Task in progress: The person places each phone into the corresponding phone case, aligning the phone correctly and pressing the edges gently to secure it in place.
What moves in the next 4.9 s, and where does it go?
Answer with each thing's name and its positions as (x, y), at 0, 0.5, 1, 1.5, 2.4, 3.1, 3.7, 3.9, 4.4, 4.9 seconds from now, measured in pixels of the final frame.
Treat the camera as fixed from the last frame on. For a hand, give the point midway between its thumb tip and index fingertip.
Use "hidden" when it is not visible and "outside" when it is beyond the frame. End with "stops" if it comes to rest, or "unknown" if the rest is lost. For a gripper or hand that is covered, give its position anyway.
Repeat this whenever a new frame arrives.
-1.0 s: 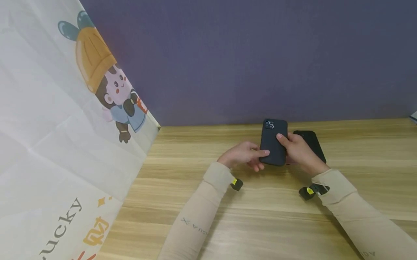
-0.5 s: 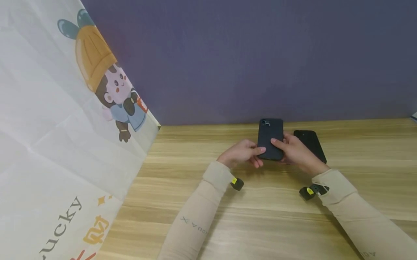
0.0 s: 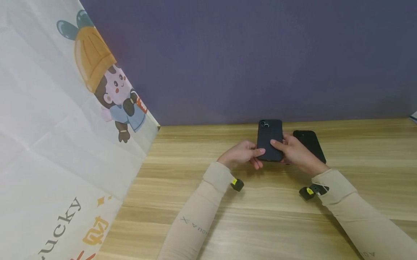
phone in dark navy case: (270, 140) (268, 142) (268, 145) (268, 145) (265, 142) (264, 143) (262, 150) stops
left hand: (268, 156) (266, 158) (265, 161) (266, 160) (258, 135) (257, 126) (255, 132) stops
right hand: (275, 137) (274, 140) (274, 142) (274, 142) (269, 140) (269, 141) (267, 149) stops

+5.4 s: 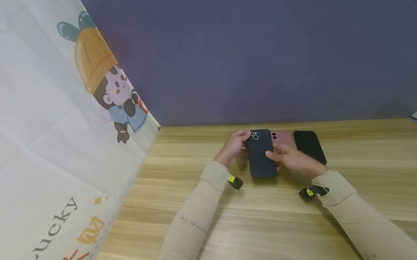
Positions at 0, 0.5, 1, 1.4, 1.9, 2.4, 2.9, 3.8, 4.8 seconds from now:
phone in dark navy case: (262, 153) (260, 151) (258, 153) (255, 156) (258, 150) (263, 141) (264, 134) (261, 146) (258, 157)
left hand: (255, 134) (252, 133) (249, 136) (249, 145) (252, 145) (260, 143) (260, 137) (256, 146) (253, 157)
right hand: (266, 152) (266, 154) (266, 163) (263, 167) (264, 160) (270, 149) (271, 142) (272, 149) (269, 163)

